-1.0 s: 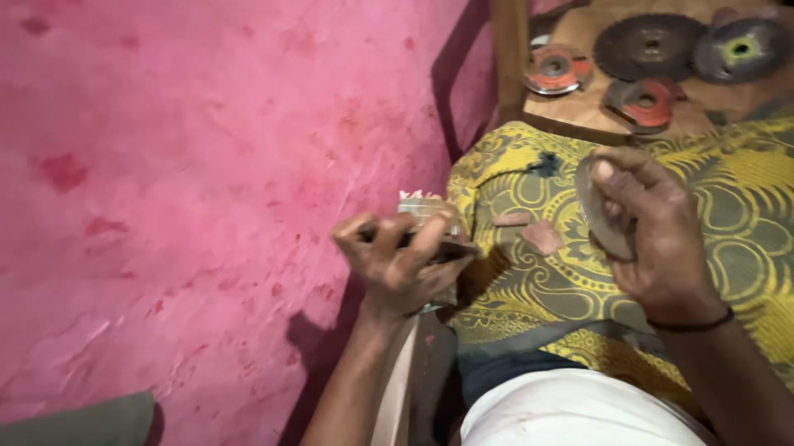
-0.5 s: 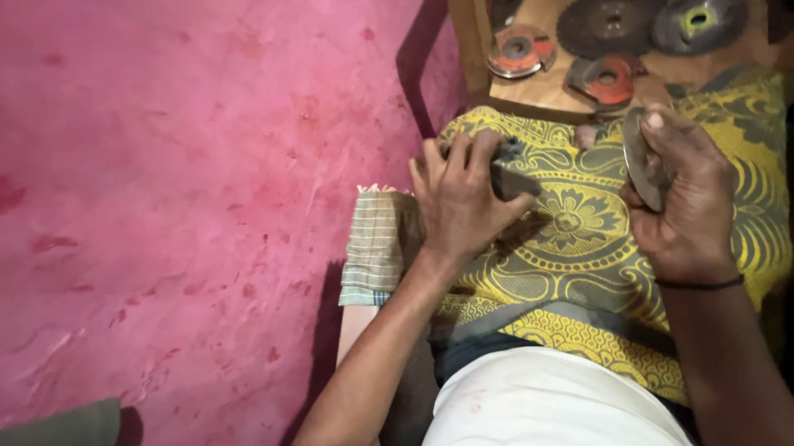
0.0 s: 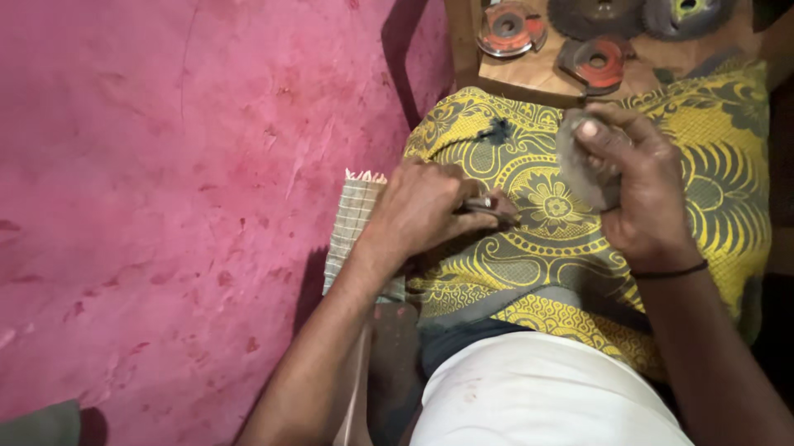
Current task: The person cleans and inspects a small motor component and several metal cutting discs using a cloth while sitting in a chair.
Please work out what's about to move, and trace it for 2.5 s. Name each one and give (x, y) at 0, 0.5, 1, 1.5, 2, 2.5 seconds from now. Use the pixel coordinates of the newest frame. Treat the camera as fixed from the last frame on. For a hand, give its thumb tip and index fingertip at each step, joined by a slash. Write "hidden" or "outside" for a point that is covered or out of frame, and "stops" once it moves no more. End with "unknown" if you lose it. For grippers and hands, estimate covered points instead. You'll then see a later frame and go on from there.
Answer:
thin silver-grey metal disc: (583, 161) (544, 188) (562, 177) (533, 195) (531, 187) (554, 170)
dark metal cutter: (469, 204) (471, 195) (473, 190) (476, 184) (475, 188) (479, 181)
left hand: (500, 225)/(476, 197) (505, 206)/(497, 194) (498, 202)/(501, 182) (494, 191)/(499, 180) (493, 194)/(500, 180) (501, 187)/(497, 177)
right hand: (591, 131)/(594, 113) (540, 158)/(545, 139) (558, 145)/(562, 121) (521, 170)/(533, 147) (520, 165)/(525, 147) (553, 145)/(546, 140)

